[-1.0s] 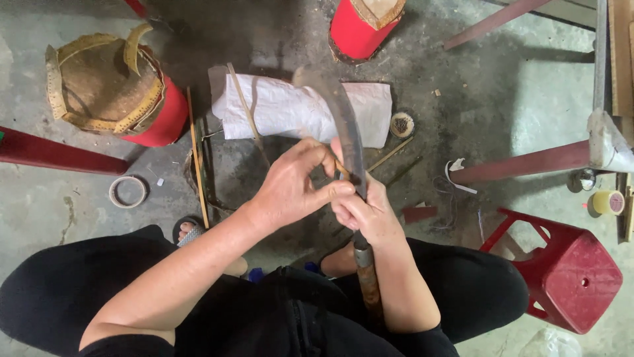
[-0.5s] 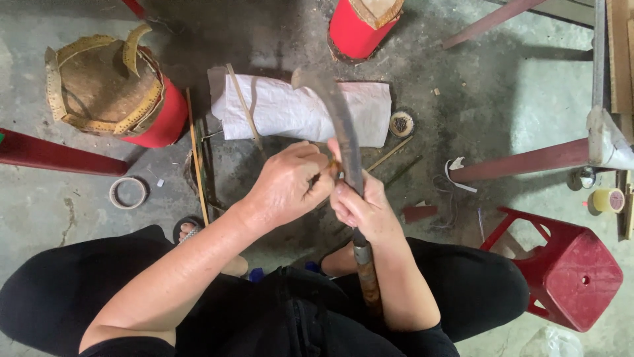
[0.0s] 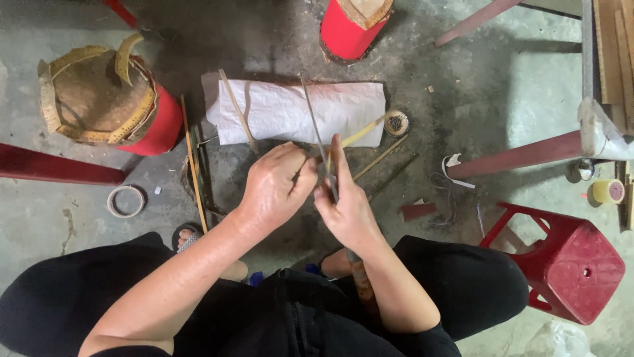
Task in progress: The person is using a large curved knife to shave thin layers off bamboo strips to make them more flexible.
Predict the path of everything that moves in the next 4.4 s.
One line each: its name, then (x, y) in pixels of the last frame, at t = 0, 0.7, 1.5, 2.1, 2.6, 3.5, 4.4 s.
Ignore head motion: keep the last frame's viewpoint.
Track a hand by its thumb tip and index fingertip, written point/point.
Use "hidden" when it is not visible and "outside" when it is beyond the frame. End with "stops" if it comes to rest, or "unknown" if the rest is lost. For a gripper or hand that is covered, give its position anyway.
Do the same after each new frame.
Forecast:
large curved knife with wooden handle: (335, 196) (306, 189) (290, 238) (331, 243) (322, 237) stops
long shaved bamboo strip: (349, 140) (304, 149) (246, 78) (218, 120) (311, 114) (360, 146) (326, 169)
pale bamboo strip: (240, 117) (240, 117) (240, 117) (240, 117) (240, 117) (284, 82) (187, 135)
short bamboo piece: hidden hidden hidden (261, 164) (261, 164) (272, 125) (278, 170)
left hand: (310, 162)/(301, 182) (243, 191)/(250, 203) (179, 170)/(200, 173) (164, 152)/(172, 151) (216, 88)/(228, 104) (271, 139)/(270, 131) (201, 172)/(199, 174)
right hand: (319, 189)/(340, 136) (291, 193)/(297, 152) (269, 233)/(277, 207) (295, 191)/(308, 165) (315, 94)/(331, 62) (378, 130)/(385, 107) (344, 138)/(349, 120)

